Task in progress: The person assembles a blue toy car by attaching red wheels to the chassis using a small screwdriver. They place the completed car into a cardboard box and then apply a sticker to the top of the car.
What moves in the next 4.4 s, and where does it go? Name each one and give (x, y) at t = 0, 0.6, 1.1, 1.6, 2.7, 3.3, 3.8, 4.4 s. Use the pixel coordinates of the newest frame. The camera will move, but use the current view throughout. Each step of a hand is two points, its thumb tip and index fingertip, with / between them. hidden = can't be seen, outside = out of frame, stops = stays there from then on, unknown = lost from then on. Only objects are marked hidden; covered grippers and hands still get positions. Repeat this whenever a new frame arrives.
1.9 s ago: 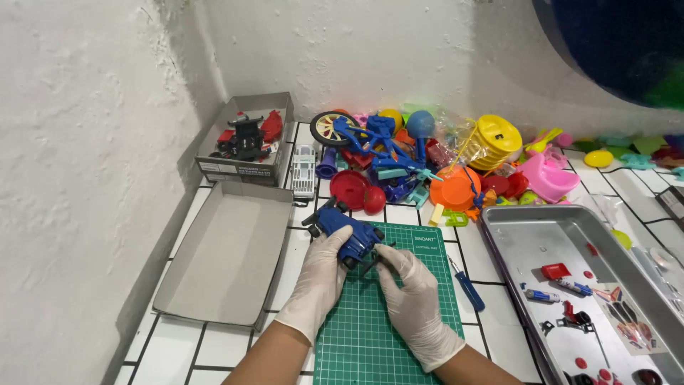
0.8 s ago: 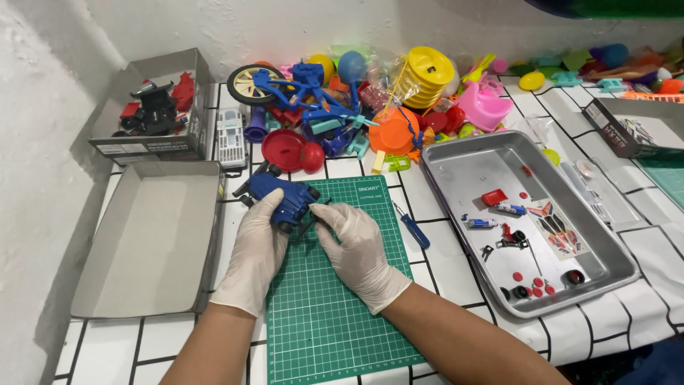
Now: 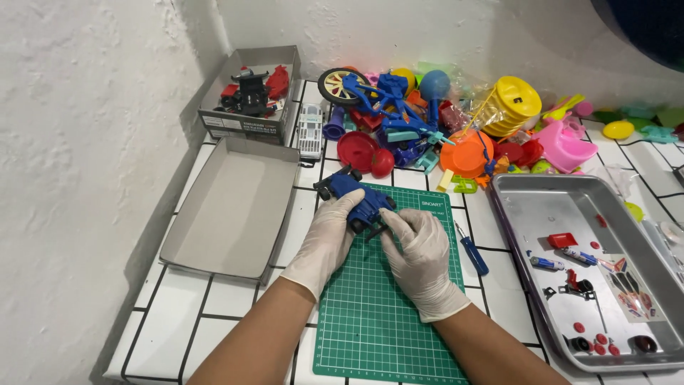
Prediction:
blue toy car: (357, 200) (358, 203) (357, 198) (359, 199) (356, 200) (354, 200) (359, 198) (374, 201)
left hand: (369, 188)/(356, 185) (371, 191)/(360, 191) (377, 188)/(365, 184) (376, 189)/(363, 185) (372, 187)/(357, 184) (377, 197)/(360, 191) (388, 201)/(375, 192) (402, 208)/(390, 193)
right hand: (388, 224)/(384, 209) (388, 224)/(382, 212) (388, 220)/(384, 209) (385, 222)/(387, 211) (387, 228)/(382, 212) (381, 231)/(369, 226) (399, 230)/(381, 222) (375, 250)/(388, 186)

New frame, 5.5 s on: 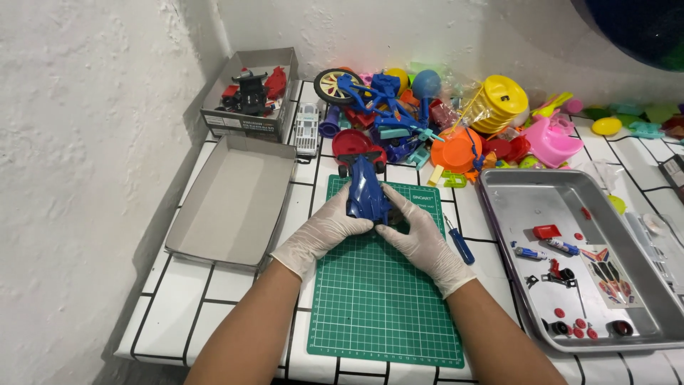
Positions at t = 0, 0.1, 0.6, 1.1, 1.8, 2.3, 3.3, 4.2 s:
small red roller wheel: (559, 312) (559, 312) (559, 312) (559, 312) (559, 312) (559, 312) hidden (412, 167)
left hand: (390, 228)/(375, 182) (390, 227)/(376, 184) (387, 199)/(381, 179) (388, 196)/(380, 173) (386, 193)/(376, 167) (384, 198)/(376, 175) (369, 196)/(368, 174) (393, 203)/(385, 181)
right hand: (375, 230)/(383, 182) (375, 229)/(384, 181) (373, 235)/(382, 179) (376, 227)/(387, 175) (372, 229)/(389, 174) (413, 193)/(415, 194) (561, 313)/(565, 320) (411, 172)/(415, 156)

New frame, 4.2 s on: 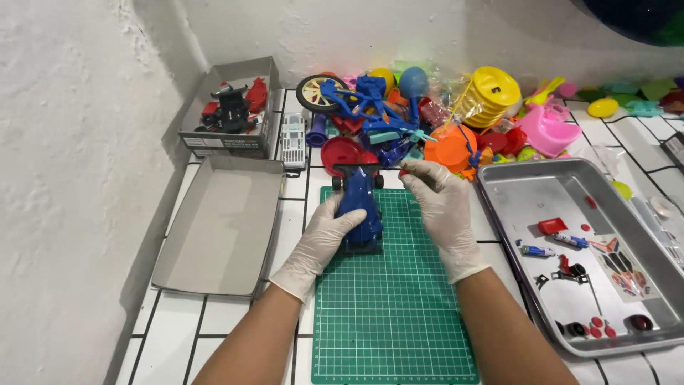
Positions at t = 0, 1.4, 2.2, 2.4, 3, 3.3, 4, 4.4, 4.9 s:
blue toy car: (360, 207) (366, 218) (367, 217) (369, 218) (369, 220) (368, 219) (369, 220) (370, 220) (362, 215)
small red roller wheel: (403, 172) (398, 182) (408, 187) (408, 183) (405, 183) (403, 185) (402, 186) (402, 187) (392, 177)
left hand: (385, 214)/(375, 190) (386, 225)/(379, 204) (387, 225)/(378, 204) (386, 228)/(377, 205) (387, 225)/(380, 205) (387, 227)/(380, 208) (386, 227)/(381, 206) (386, 231)/(381, 209) (384, 223)/(377, 201)
right hand: (403, 178)/(404, 161) (398, 188)/(400, 176) (405, 187)/(408, 181) (405, 186)/(411, 180) (401, 191)/(408, 178) (398, 191)/(405, 179) stops

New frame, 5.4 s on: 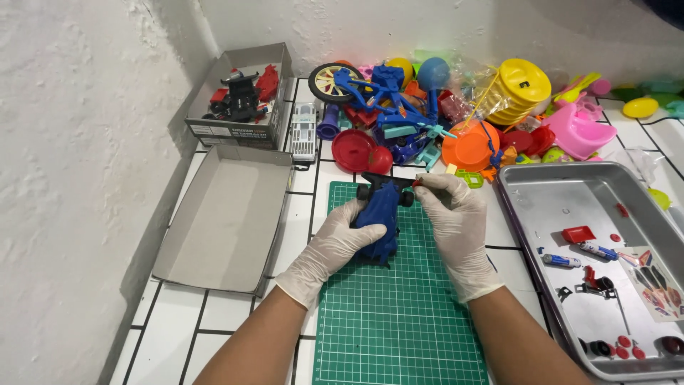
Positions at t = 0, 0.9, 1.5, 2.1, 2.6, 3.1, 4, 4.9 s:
small red roller wheel: (417, 183) (416, 183) (410, 178) (417, 183) (418, 188) (412, 181) (407, 181) (404, 177)
small red roller wheel: (624, 341) (624, 341) (624, 341) (624, 341) (624, 341) (624, 341) hidden (654, 248)
left hand: (402, 231)/(394, 206) (401, 227)/(393, 206) (399, 225)/(390, 203) (404, 230)/(396, 207) (404, 238)/(396, 214) (403, 233)/(395, 209) (380, 220)/(385, 205) (377, 214)/(385, 202)
right hand: (417, 189)/(420, 176) (419, 190)/(425, 176) (407, 194)/(415, 175) (417, 193)/(424, 174) (414, 195)/(421, 180) (443, 191)/(447, 172) (628, 344)/(619, 353) (646, 250)/(663, 234)

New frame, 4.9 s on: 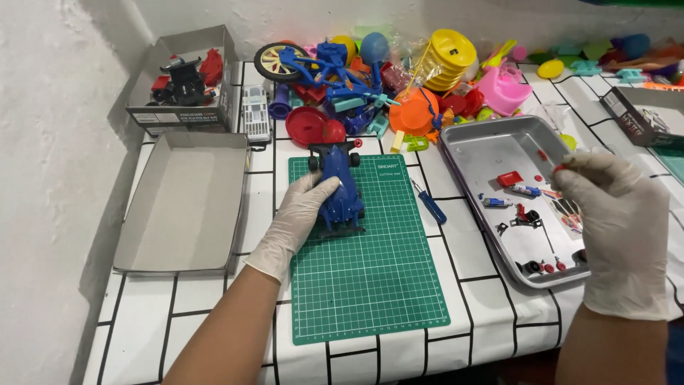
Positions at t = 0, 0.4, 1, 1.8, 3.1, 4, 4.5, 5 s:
blue toy car: (338, 188) (337, 184) (339, 189) (346, 197) (359, 217) (355, 212) (347, 197) (345, 194)
small red roller wheel: (357, 142) (358, 137) (360, 146) (374, 158) hidden hidden (368, 151) (364, 151)
small red roller wheel: (560, 170) (358, 152) (366, 152) (393, 140) (347, 166) (340, 162) (319, 153) (318, 154)
left hand: (337, 179)/(344, 169) (351, 174)/(349, 169) (344, 175)/(341, 170) (358, 188)/(356, 168) (373, 209)/(365, 176) (368, 201)/(357, 165) (357, 191)/(342, 161) (353, 187)/(335, 164)
right hand: (556, 175)/(566, 160) (354, 159)/(360, 143) (361, 157)/(366, 146) (390, 145)/(396, 131) (350, 172)/(347, 160) (358, 172)/(351, 144) (405, 138)/(409, 125) (421, 181)/(418, 167)

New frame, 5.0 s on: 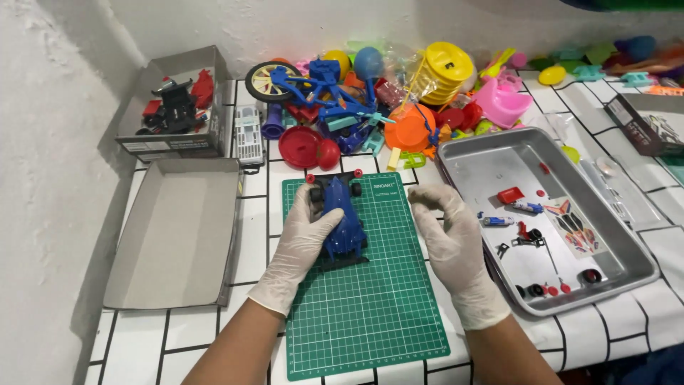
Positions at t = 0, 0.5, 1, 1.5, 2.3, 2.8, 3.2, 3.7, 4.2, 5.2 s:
blue toy car: (340, 218) (338, 220) (337, 220) (337, 221) (350, 237) stops
small red roller wheel: (358, 173) (355, 173) (354, 174) (350, 167) (361, 186) (364, 187) stops
small red roller wheel: (311, 179) (306, 179) (305, 180) (299, 180) (318, 207) (322, 209) (322, 210) (325, 212) (328, 216) (333, 221)
tiny metal screw: hidden hidden hidden (515, 243) (371, 185) stops
left hand: (347, 211)/(329, 186) (338, 210)/(325, 183) (336, 211)/(326, 186) (336, 211)/(332, 189) (372, 224)/(370, 203) (363, 229)/(359, 183) (363, 229)/(358, 182) (364, 230)/(358, 182) (366, 231)/(356, 180) (367, 237)/(361, 181)
right hand: (417, 206)/(414, 192) (566, 276)/(560, 280) (552, 288)/(546, 287) (520, 241)/(518, 237) (371, 189)/(375, 184) stops

